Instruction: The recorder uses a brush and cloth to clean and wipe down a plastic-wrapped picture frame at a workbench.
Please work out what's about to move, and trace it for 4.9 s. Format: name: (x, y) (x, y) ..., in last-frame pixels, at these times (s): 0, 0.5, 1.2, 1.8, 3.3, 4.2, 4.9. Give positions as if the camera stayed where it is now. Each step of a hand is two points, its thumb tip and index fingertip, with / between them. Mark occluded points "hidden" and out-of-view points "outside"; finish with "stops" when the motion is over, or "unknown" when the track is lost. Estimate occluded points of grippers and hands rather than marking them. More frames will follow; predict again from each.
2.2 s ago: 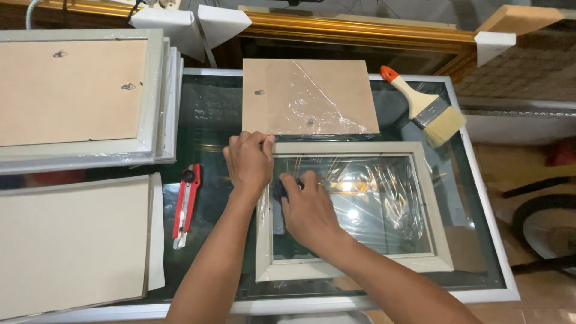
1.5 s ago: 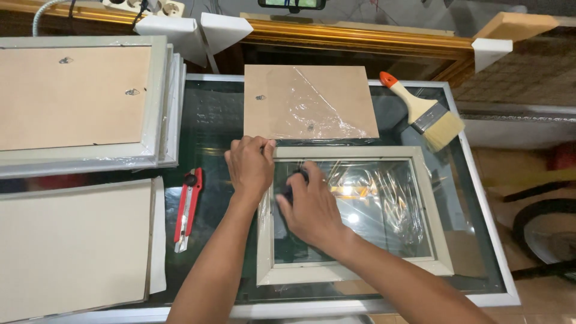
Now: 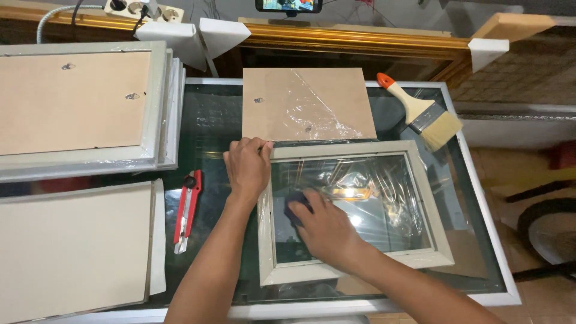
dark blue cloth: (297, 206) (396, 216) (392, 182) (378, 181) (317, 179) (359, 239) (382, 194)
right hand: (301, 225)/(295, 203) (392, 228)/(401, 206) (387, 195)/(395, 174) (374, 193)/(382, 171) (323, 187)/(316, 172) (370, 254)/(353, 244) (374, 204)/(388, 181)

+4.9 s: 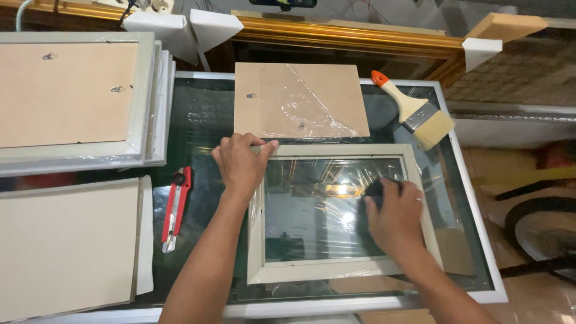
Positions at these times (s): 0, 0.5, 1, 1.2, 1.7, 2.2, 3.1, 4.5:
dark blue cloth: (376, 193) (359, 183) (279, 180) (333, 174) (397, 178) (364, 171) (315, 184) (384, 232)
left hand: (275, 146)/(263, 148) (275, 147)/(263, 148) (278, 147)/(264, 147) (276, 146)/(265, 147) (271, 147)/(264, 146) (267, 146)/(264, 146) (268, 146)/(265, 147) (264, 143)/(261, 145)
right hand: (368, 203)/(381, 180) (359, 195)/(363, 175) (274, 192)/(274, 166) (331, 187)/(334, 166) (390, 182)/(399, 165) (359, 178)/(369, 161) (316, 198)/(314, 174) (393, 246)/(373, 237)

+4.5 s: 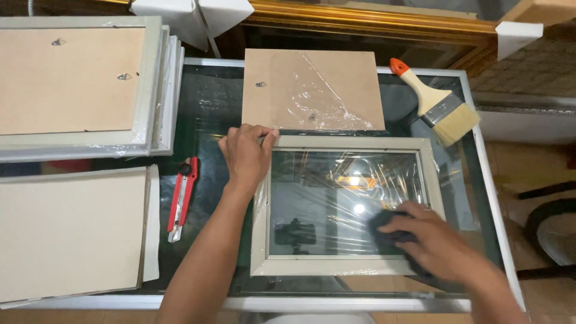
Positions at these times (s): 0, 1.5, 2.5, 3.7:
dark blue cloth: (396, 231) (287, 237) (428, 252) (484, 188)
left hand: (274, 134)/(271, 136) (270, 134)/(269, 136) (267, 134)/(266, 135) (128, 158)/(123, 148)
right hand: (405, 246)/(384, 236) (295, 244)/(280, 231) (433, 261)/(411, 248) (392, 206)/(408, 172)

